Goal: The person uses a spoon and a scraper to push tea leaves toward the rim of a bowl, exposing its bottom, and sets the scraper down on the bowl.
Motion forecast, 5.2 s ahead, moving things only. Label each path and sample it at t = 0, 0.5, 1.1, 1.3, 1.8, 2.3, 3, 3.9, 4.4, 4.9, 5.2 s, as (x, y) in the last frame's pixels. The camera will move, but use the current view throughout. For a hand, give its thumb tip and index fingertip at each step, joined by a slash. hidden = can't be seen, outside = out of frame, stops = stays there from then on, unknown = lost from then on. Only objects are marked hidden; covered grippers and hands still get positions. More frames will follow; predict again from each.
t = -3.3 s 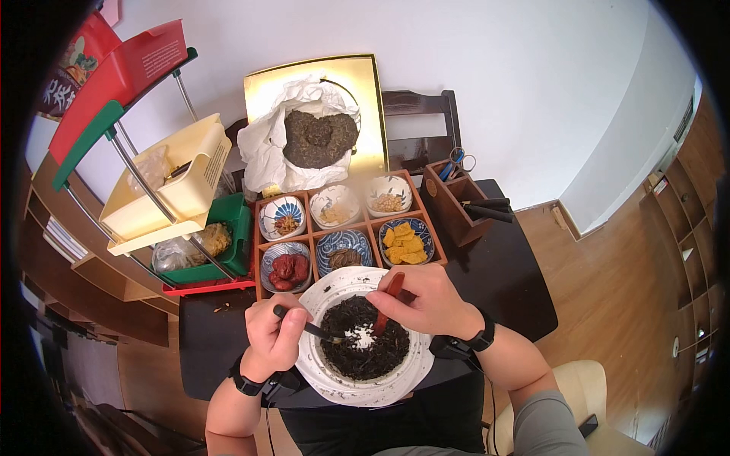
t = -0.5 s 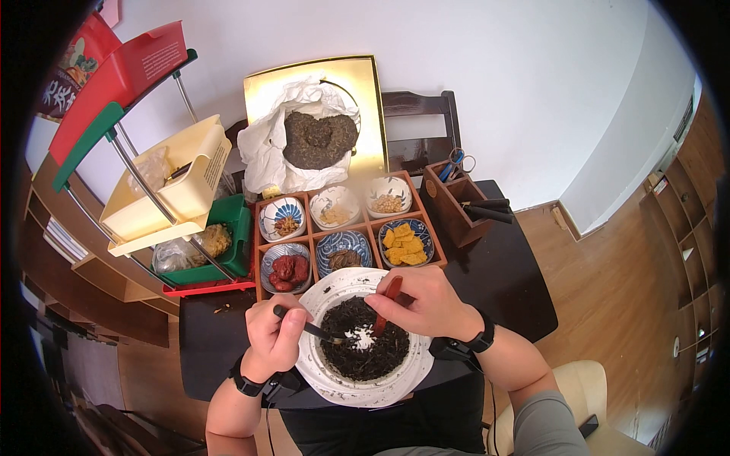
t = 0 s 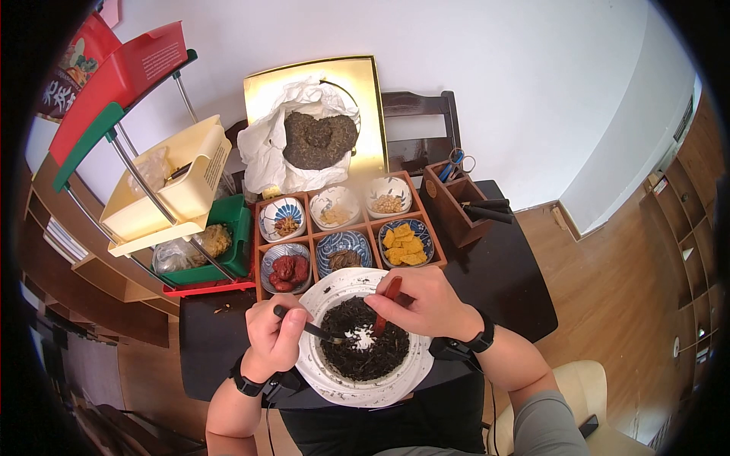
reddish wooden scraper (tea tongs): (387, 306) (387, 305) (380, 307) (378, 304) (376, 310) (379, 318) (378, 320) (381, 311) (382, 313) (384, 307) (384, 304)
right hand: (371, 303)/(381, 299) (371, 303)/(383, 300) (366, 312)/(380, 306) (366, 309)/(376, 300) (365, 316)/(374, 308) (368, 323)/(373, 315) (368, 328)/(372, 320) (368, 314)/(379, 310) (368, 315)/(381, 310) (369, 306)/(380, 303) (375, 299)/(383, 297)

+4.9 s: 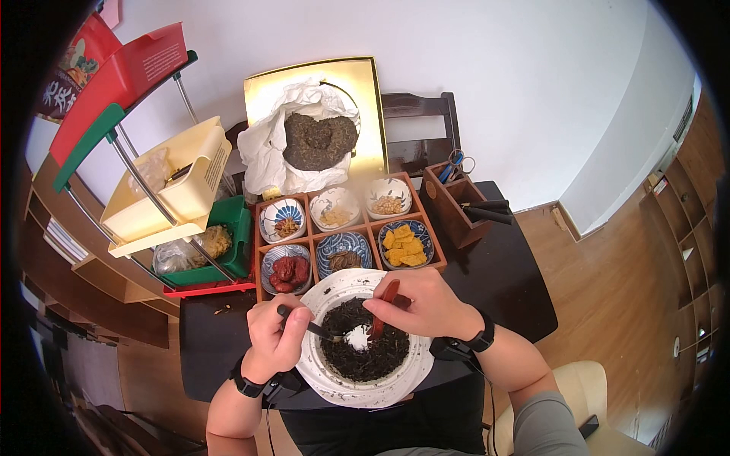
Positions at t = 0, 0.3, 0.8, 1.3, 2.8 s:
black-handled metal spoon: (311, 327) (312, 327) (300, 324) (293, 316) (285, 307)
reddish wooden scraper (tea tongs): (384, 308) (384, 305) (406, 246) (409, 237) (380, 256)
left hand: (304, 309)/(306, 318) (305, 309)/(305, 317) (299, 304)/(300, 311) (274, 276)/(288, 300) (242, 262)/(262, 285)
right hand: (370, 307)/(380, 304) (375, 300)/(383, 298) (433, 228)/(419, 236) (437, 220)/(425, 227) (409, 245)/(398, 251)

